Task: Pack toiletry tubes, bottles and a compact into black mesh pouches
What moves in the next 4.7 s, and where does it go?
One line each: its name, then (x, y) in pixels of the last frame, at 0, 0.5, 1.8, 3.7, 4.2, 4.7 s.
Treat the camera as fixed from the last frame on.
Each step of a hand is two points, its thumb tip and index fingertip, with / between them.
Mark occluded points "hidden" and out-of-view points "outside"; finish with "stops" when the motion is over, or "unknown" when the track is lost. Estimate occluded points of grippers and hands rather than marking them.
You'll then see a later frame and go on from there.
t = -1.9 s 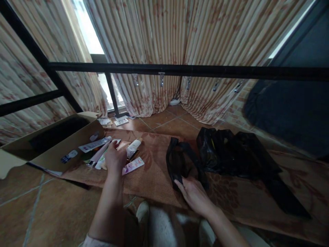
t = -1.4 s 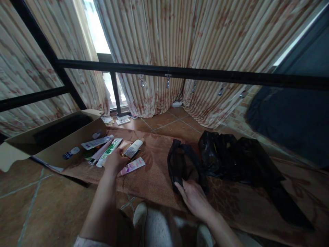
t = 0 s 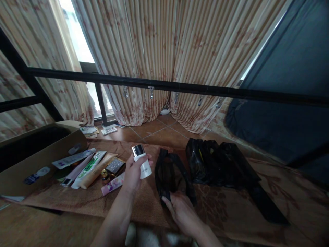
white bottle with silver cap: (142, 161) (147, 166) (150, 166) (149, 167) (168, 160) (173, 162)
left hand: (149, 156)/(147, 154) (147, 159)/(153, 154) (152, 161)/(156, 159) (150, 155)/(154, 160) (172, 158)/(171, 157) (175, 165)/(177, 163)

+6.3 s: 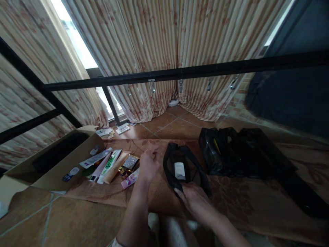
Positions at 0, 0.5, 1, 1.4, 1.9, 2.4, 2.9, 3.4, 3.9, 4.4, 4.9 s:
small dark bottle with gold cap: (123, 172) (121, 168) (119, 165) (117, 162) (155, 147) (159, 146) (161, 146) (155, 146) (157, 146) stops
left hand: (158, 152)/(161, 147) (129, 158)/(124, 153) unknown

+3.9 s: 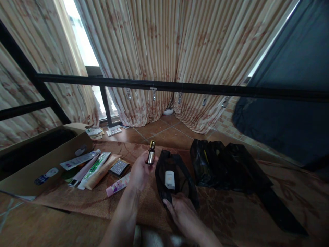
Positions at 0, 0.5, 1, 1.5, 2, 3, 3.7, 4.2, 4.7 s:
small dark bottle with gold cap: (151, 153) (151, 155) (152, 154) (154, 153) (156, 153) (155, 152) (155, 152) (171, 163) (171, 160)
left hand: (151, 154)/(154, 153) (153, 156)/(154, 152) (154, 158)/(154, 152) (154, 159)/(156, 152) (157, 162)/(158, 151) (157, 158)/(157, 151) (158, 157)/(159, 155) (172, 169)/(172, 162) (173, 165)/(173, 162)

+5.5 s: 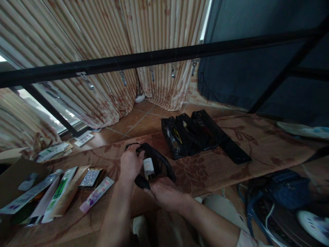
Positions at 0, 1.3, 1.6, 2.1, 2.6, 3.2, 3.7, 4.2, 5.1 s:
pink and white tube: (97, 195) (97, 195) (97, 195) (104, 189) (111, 181) (118, 173) (125, 165) (110, 159) (113, 156)
left hand: (142, 151)/(140, 147) (115, 175)/(118, 175) (105, 186)/(106, 184) (105, 189)/(105, 186) (113, 185)/(114, 182) (116, 169)/(120, 169) (127, 176)/(127, 175) (108, 156)/(115, 156) (115, 154)/(117, 151)

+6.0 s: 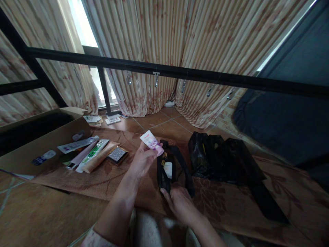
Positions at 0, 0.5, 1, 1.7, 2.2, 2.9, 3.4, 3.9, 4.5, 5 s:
pink and white tube: (152, 143) (151, 141) (152, 142) (156, 143) (159, 146) (160, 149) (160, 150) (160, 150) (163, 166) (162, 169)
left hand: (159, 152)/(154, 140) (163, 154)/(159, 142) (163, 155)/(160, 144) (163, 151)/(163, 145) (164, 150)/(165, 147) (163, 150)/(165, 147) (163, 151)/(165, 147) (163, 151)/(166, 148) (163, 154)/(166, 155) (161, 159)/(167, 156)

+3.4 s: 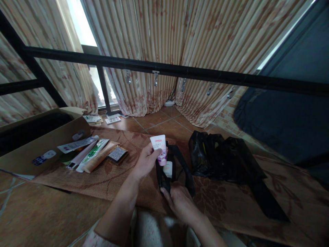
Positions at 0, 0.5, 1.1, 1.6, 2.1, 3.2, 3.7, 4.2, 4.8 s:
pink and white tube: (160, 149) (160, 150) (164, 165) (163, 169) (164, 169) hidden (167, 155) (166, 158) (166, 158)
left hand: (163, 150)/(166, 146) (163, 151)/(166, 148) (163, 153)/(166, 154) (161, 159)/(167, 155) (158, 159)/(164, 153) unknown
right hand: (163, 188)/(162, 191) (163, 188)/(162, 191) (163, 189)/(162, 192) (163, 189)/(162, 191) (163, 188)/(163, 191) (165, 192)/(162, 188) (164, 193)/(163, 189) (159, 195)/(161, 187) (188, 169)/(192, 162)

